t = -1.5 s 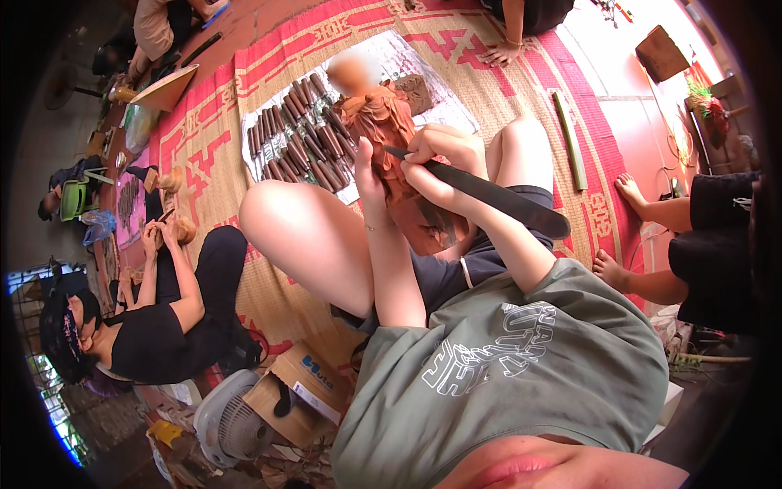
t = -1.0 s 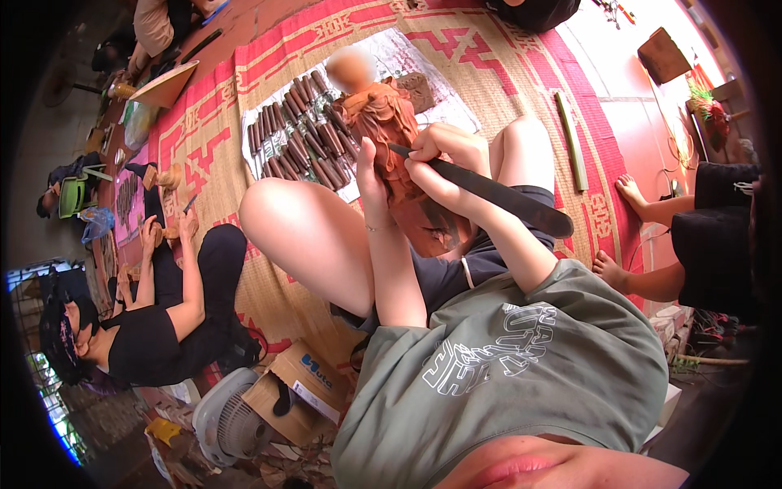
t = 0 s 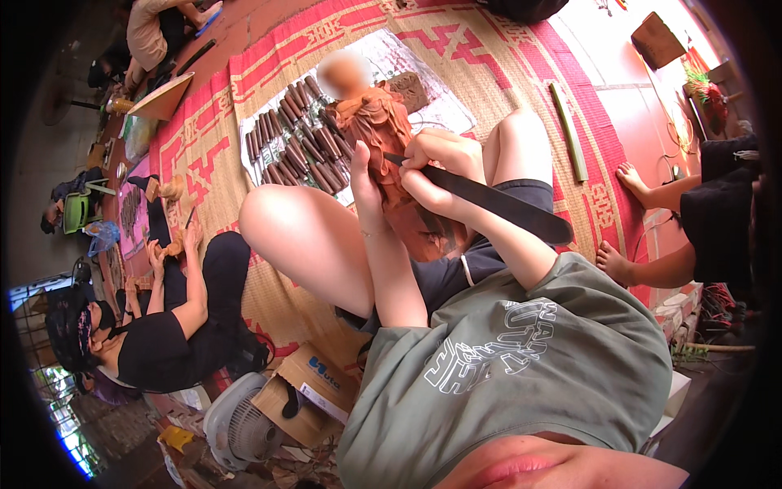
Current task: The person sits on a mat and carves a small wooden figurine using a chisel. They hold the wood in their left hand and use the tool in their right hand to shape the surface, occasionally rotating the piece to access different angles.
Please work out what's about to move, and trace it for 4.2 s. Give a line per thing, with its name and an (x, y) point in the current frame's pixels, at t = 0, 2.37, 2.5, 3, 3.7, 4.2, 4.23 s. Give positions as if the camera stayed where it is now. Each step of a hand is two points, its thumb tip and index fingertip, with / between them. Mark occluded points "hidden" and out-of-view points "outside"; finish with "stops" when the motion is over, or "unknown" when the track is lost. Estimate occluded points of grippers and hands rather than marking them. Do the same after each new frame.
long flat dark metal chisel: (484, 197) (494, 166) (508, 160) (491, 182) (494, 168) (497, 152) (497, 150)
left hand: (354, 142)/(390, 121) (366, 131)/(389, 117) stops
right hand: (413, 172)/(423, 170) (411, 154)/(419, 155) (420, 146)/(430, 149) (418, 144)/(426, 147) (411, 155)/(421, 157) stops

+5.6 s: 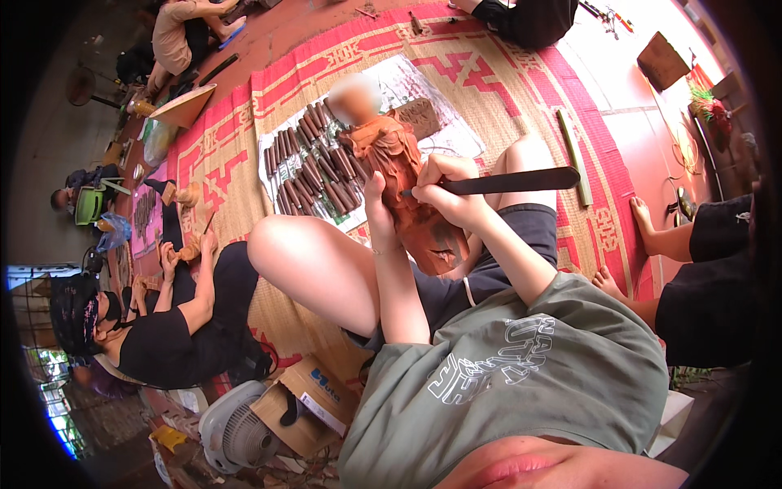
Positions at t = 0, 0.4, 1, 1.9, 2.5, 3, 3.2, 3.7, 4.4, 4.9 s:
reddish carved wooden figurine: (401, 180) (383, 170) (429, 169) (421, 176) (421, 157) (421, 158) (422, 160) hidden hidden (404, 168)
long flat dark metal chisel: (494, 185) (508, 182) (524, 161) (382, 128) (360, 121) (358, 123) (363, 124) (372, 123) stops
left hand: (371, 172)/(391, 157) (391, 164)/(370, 149) (450, 179)/(426, 159) (437, 179)/(419, 159) (424, 164)/(402, 156) (423, 165)/(402, 155) (424, 166)/(403, 155) stops
right hand: (420, 183)/(432, 185) (438, 168)/(454, 171) (466, 139)/(471, 141) (392, 130)/(392, 130) (378, 125)/(381, 126) (376, 130)/(380, 130) (380, 130)/(382, 130) stops

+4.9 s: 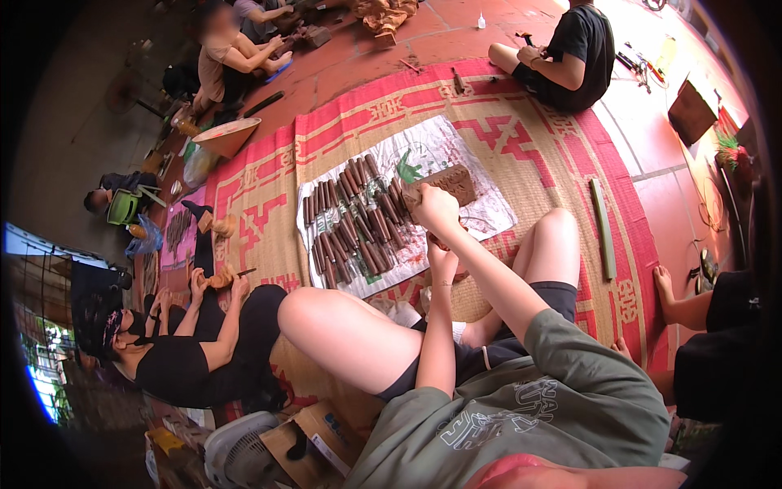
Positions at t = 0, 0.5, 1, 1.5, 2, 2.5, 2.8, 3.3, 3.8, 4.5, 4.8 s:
reddish carved wooden figurine: (437, 240) (437, 241) (448, 242) (447, 243) (450, 247) (471, 242) (455, 232) (414, 255) (397, 266) (381, 273) (402, 271)
long flat dark metal chisel: (412, 196) (409, 194) (418, 198) (416, 198) (418, 199) (528, 221) (533, 219) (514, 235) (518, 256) (526, 269) (509, 277)
left hand: (462, 236)/(440, 223) (462, 236)/(441, 224) (468, 243)/(448, 228) (468, 243)/(447, 228) (470, 249)/(455, 242) (489, 252)/(472, 239) (469, 233)/(456, 221) (378, 251)/(400, 226) (354, 266)/(375, 235) (334, 283)/(354, 247) (361, 269)/(380, 238)
right hand: (422, 200)/(425, 198) (420, 202)/(423, 199) (427, 199)/(430, 195) (426, 201)/(426, 196) (428, 201)/(430, 199) (490, 197)/(485, 196) (490, 205)/(491, 204) (458, 233)/(464, 229) (457, 256)/(465, 247) (460, 280)/(477, 279) (443, 280)/(453, 272)

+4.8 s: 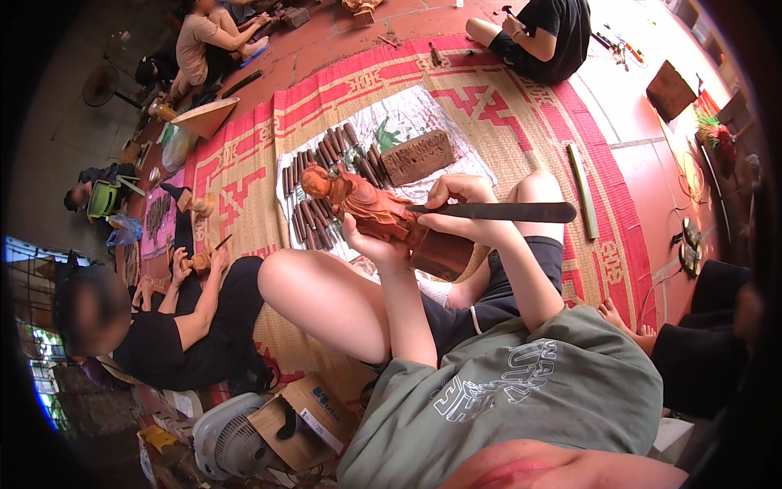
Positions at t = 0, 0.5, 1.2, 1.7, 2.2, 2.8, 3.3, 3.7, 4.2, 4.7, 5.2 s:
reddish carved wooden figurine: (385, 218) (403, 206) (404, 206) (400, 210) stops
left hand: (344, 216)/(362, 186) (361, 203)/(393, 179) (358, 202)/(394, 176) (352, 203)/(386, 177) (349, 205)/(386, 177) (345, 206)/(383, 178) (352, 204)/(381, 176) (353, 204)/(390, 178) (358, 203)/(384, 177) (357, 203)/(384, 178) (349, 205)/(382, 177)
right hand: (428, 218)/(437, 209) (428, 205)/(438, 199) (437, 203)/(451, 203) (426, 207)/(441, 208) (425, 210)/(441, 209) (428, 215)/(441, 216) (428, 210)/(439, 209) (434, 209)/(443, 210) (435, 205)/(444, 208) (434, 220)/(447, 217) (429, 206)/(441, 205)

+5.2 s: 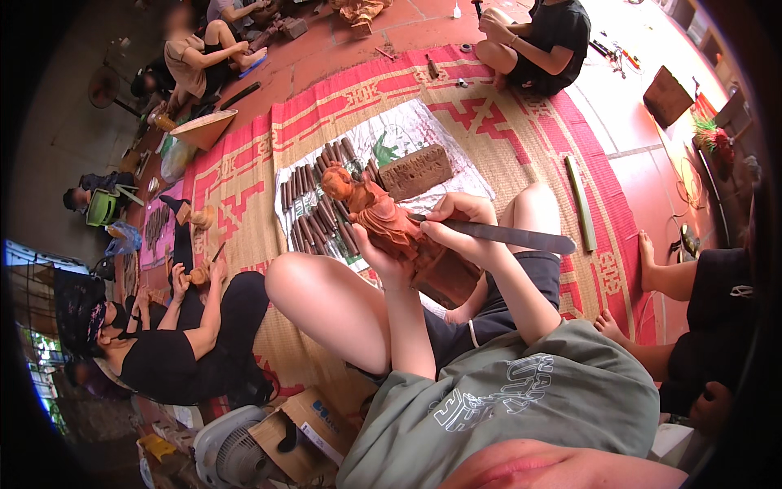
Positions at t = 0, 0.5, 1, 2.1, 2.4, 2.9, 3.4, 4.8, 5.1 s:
long flat dark metal chisel: (496, 232) (489, 234) (496, 229) (499, 210) (502, 230) (496, 249) (502, 244) (500, 253) (500, 254)
right hand: (426, 229)/(438, 228) (419, 230)/(429, 227) (423, 233)/(435, 232) (422, 231)/(440, 233) (431, 218)/(438, 224) (426, 240)/(436, 233) stops

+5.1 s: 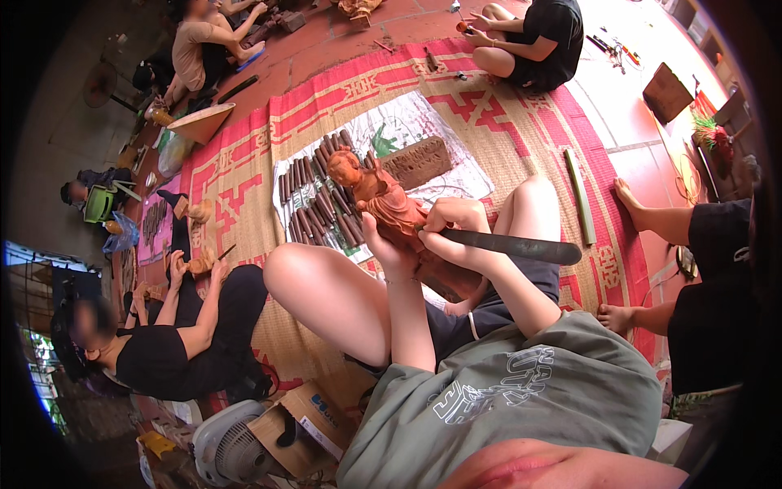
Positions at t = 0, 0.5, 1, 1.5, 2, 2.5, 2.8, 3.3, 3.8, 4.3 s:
long flat dark metal chisel: (501, 243) (498, 244) (504, 239) (508, 215) (507, 213) (501, 215) (501, 218) (501, 223) stops
right hand: (426, 233)/(440, 231) (424, 228)/(436, 225) (430, 228)/(439, 227) (435, 223)/(445, 223) (433, 212)/(444, 215) (424, 215)/(435, 217) (423, 228)/(435, 229) (423, 221)/(434, 217) (428, 220)/(440, 219) (424, 227)/(438, 229)

